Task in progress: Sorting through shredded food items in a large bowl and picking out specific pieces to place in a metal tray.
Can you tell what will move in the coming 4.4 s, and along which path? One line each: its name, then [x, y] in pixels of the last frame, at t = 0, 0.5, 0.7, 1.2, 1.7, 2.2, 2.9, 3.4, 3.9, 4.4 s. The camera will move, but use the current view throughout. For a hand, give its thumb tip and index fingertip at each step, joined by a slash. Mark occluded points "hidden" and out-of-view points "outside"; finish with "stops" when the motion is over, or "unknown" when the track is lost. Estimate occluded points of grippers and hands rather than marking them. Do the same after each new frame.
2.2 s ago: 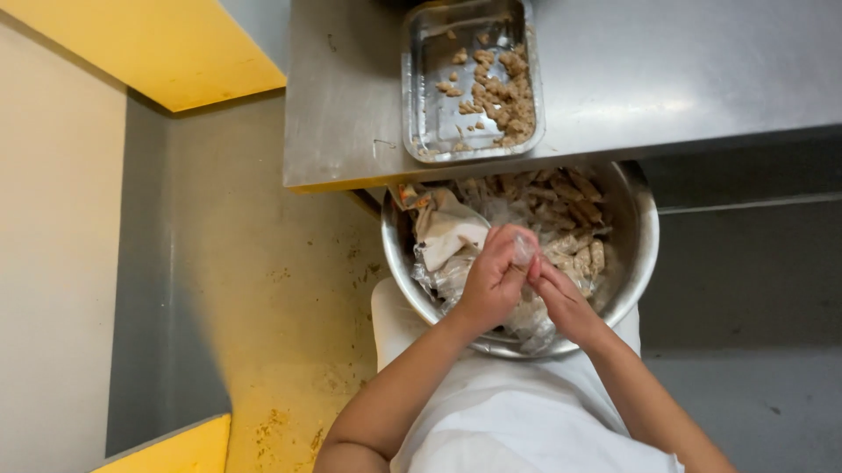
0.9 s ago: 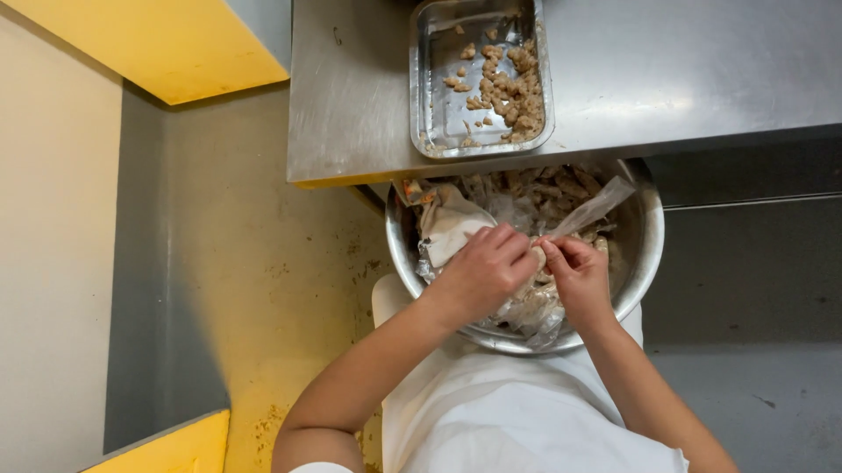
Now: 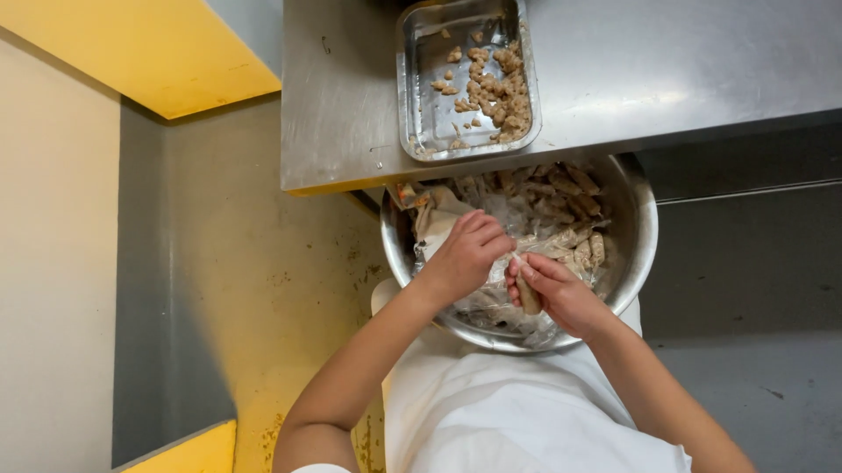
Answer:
blue and white patterned cloth: [437, 221] [437, 221] [437, 221] [437, 221] [437, 221] [437, 221] [437, 221] [462, 232] [476, 250] [471, 254]
plastic-wrapped meat roll: [528, 290] [526, 280] [575, 274] [533, 262] [522, 283] [538, 284] [521, 278] [515, 292] [527, 263] hidden
left hand: [505, 246]/[509, 251] [516, 280]/[510, 278] [491, 231]/[481, 222] [522, 267]/[505, 248] [511, 268]/[514, 276] [508, 285]/[506, 283] [514, 271]/[510, 271] [514, 272]/[515, 268] [462, 257]/[467, 214] [451, 112]/[444, 49]
right hand: [522, 265]/[508, 272] [518, 275]/[518, 284] [570, 273]/[565, 287] [533, 258]/[532, 262] [515, 286]/[513, 277] [519, 276]/[517, 265] [516, 281]/[505, 284] [512, 283]/[509, 292] [538, 261]/[530, 261] [506, 201]/[495, 184]

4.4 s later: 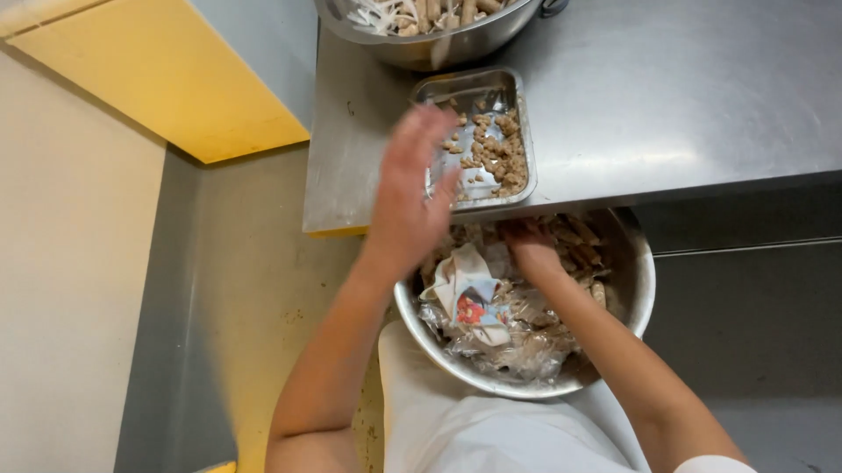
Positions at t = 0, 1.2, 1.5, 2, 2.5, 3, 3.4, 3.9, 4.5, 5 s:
plastic-wrapped meat roll: hidden [503, 307] [534, 316] [513, 296] [532, 301] [534, 295] [531, 311] [513, 313] [504, 331] [519, 321]
left hand: [457, 167]/[452, 118] [481, 255]/[491, 272] [399, 220]/[390, 193] [492, 274]/[507, 269] [522, 291]/[532, 287] [456, 240]/[449, 228] [508, 295]/[516, 306] [500, 305]/[502, 303] [492, 322]/[497, 316] [504, 317]/[502, 315]
right hand: [512, 245]/[502, 228] [513, 304]/[504, 317] [522, 312]/[515, 319] [528, 275]/[527, 269] [528, 281]/[527, 277] [524, 288]/[521, 292] [532, 296]/[524, 289] [507, 304]/[496, 302] [496, 323]/[495, 318] [513, 317]/[502, 313]

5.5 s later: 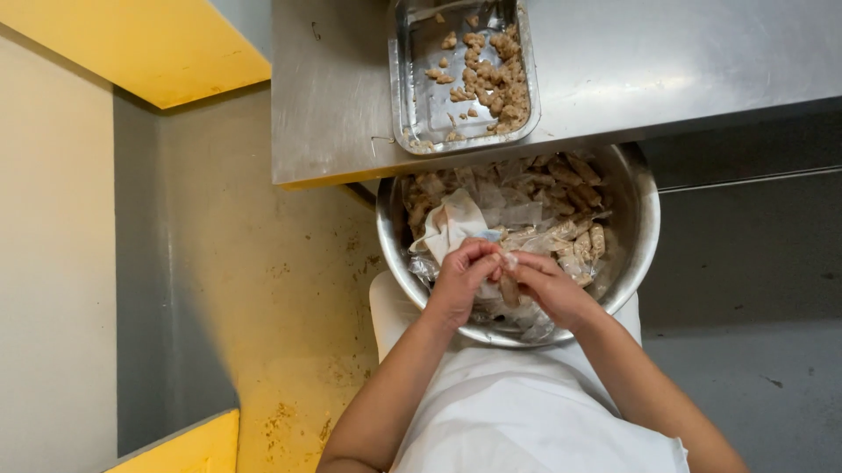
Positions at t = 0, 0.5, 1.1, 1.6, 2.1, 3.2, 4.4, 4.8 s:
blue and white patterned cloth: [455, 226] [473, 233] [478, 267] stops
plastic-wrapped meat roll: [509, 282] [503, 273] [451, 87] hidden hidden hidden hidden hidden
plastic-wrapped meat roll: hidden hidden hidden [528, 230] [513, 263] [526, 252] [534, 243] [522, 267]
left hand: [502, 258]/[505, 255] [498, 254]/[506, 271] [468, 88]/[452, 65] [527, 195]/[541, 199] [466, 184]/[464, 186] [521, 238]/[510, 251] [502, 230]/[498, 209] [505, 245]/[514, 260]
right hand: [506, 269]/[491, 268] [498, 279]/[498, 287] [529, 217]/[533, 210] [515, 215]/[519, 199] [521, 256]/[512, 275] [528, 225]/[525, 228] [526, 239]/[521, 246] [528, 240]/[526, 243]

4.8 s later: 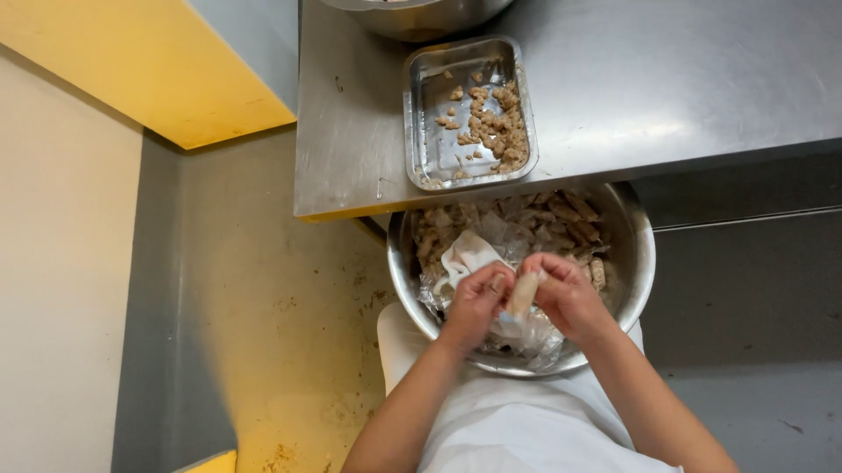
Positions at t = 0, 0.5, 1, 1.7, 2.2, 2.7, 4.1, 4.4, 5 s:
blue and white patterned cloth: [471, 263] [471, 263] [471, 263] [471, 263] [488, 269] [497, 288] [486, 287] stops
plastic-wrapped meat roll: [522, 293] [517, 300] [521, 304] [522, 295] [513, 316] [513, 297] hidden hidden hidden
plastic-wrapped meat roll: hidden hidden hidden hidden hidden hidden [531, 294] [534, 296] [511, 294]
left hand: [506, 272]/[515, 287] [508, 291]/[511, 291] [509, 306]/[512, 297] [519, 292]/[516, 291] [512, 296]/[516, 299] [511, 296]/[484, 242] [530, 261]/[532, 277] [390, 210]/[388, 179] [510, 272]/[512, 261]
right hand: [527, 268]/[525, 271] [517, 288]/[515, 286] [514, 302]/[521, 289] [516, 297]/[509, 304] [512, 308]/[514, 320] [522, 281]/[511, 274] [537, 293]/[521, 307] [534, 298]/[528, 305] [520, 266]/[521, 266]

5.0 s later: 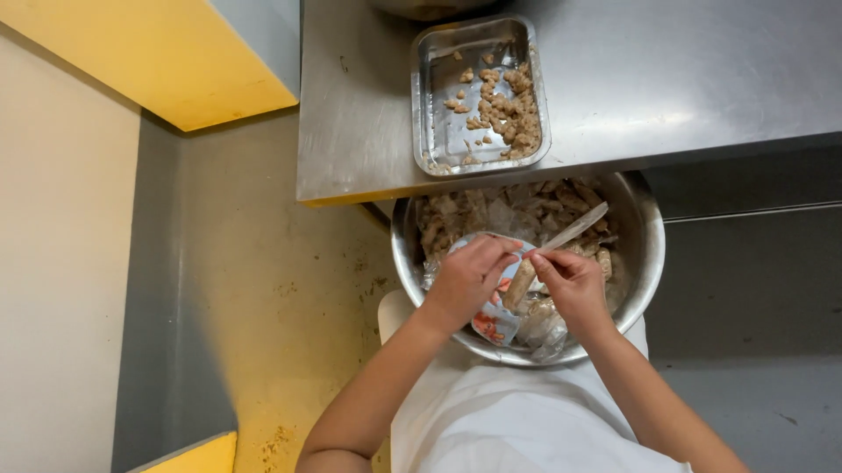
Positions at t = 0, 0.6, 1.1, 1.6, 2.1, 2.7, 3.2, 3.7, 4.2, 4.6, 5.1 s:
blue and white patterned cloth: [492, 285] [492, 285] [492, 285] [492, 285] [492, 285] [492, 285] [505, 291] [511, 290] [491, 283] stops
plastic-wrapped meat roll: [520, 282] [536, 269] [539, 273] [516, 297] [523, 292] [523, 297] [529, 305] [508, 299] [490, 111] hidden hidden
plastic-wrapped meat roll: hidden hidden hidden hidden hidden hidden hidden hidden hidden [553, 261] [534, 310]
left hand: [520, 259]/[522, 248] [531, 263]/[539, 263] [468, 207]/[463, 193] [511, 266]/[518, 277] [517, 288]/[519, 288] [509, 296]/[512, 292] [503, 266]/[499, 265] [474, 262]/[484, 276] [483, 137]/[477, 91] [540, 261]/[541, 250] [521, 231]/[529, 247]
right hand: [530, 254]/[530, 254] [534, 250]/[532, 257] [534, 262]/[529, 269] [528, 269]/[522, 273] [521, 287]/[519, 282] [514, 297]/[511, 288] [529, 282]/[521, 281] [510, 308]/[500, 308] [574, 227]/[579, 216] [550, 249]/[555, 258] [537, 281]/[524, 286]

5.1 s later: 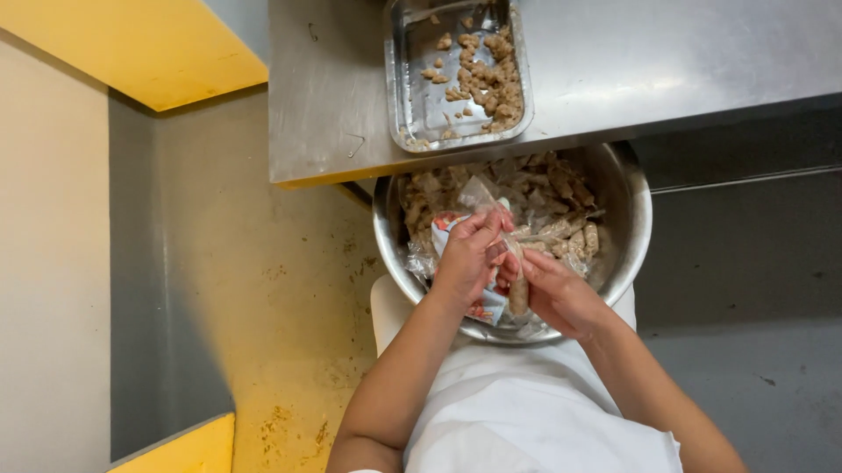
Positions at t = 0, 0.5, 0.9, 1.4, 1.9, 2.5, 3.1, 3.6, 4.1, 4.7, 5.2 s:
plastic-wrapped meat roll: [517, 292] [512, 276] [588, 271] [562, 255] [505, 264] [502, 249] [508, 248] [505, 257] [508, 269] [515, 286] [521, 283]
left hand: [503, 210]/[511, 226] [500, 274]/[500, 269] [499, 220]/[492, 207] [494, 241]/[497, 203] [476, 250]/[484, 264] [387, 173]/[387, 169] [505, 243]/[505, 243] [367, 131]/[364, 129] [498, 269]/[492, 274] [497, 284]/[498, 276] [504, 283]/[502, 280]
right hand: [520, 262]/[507, 267] [506, 270]/[508, 282] [582, 268]/[578, 290] [550, 255]/[553, 257] [492, 263]/[491, 259] [526, 235]/[523, 233] [521, 233]/[518, 230] [526, 246]/[523, 242] [506, 266]/[504, 265] [504, 286]/[507, 281] [508, 276]/[513, 269]

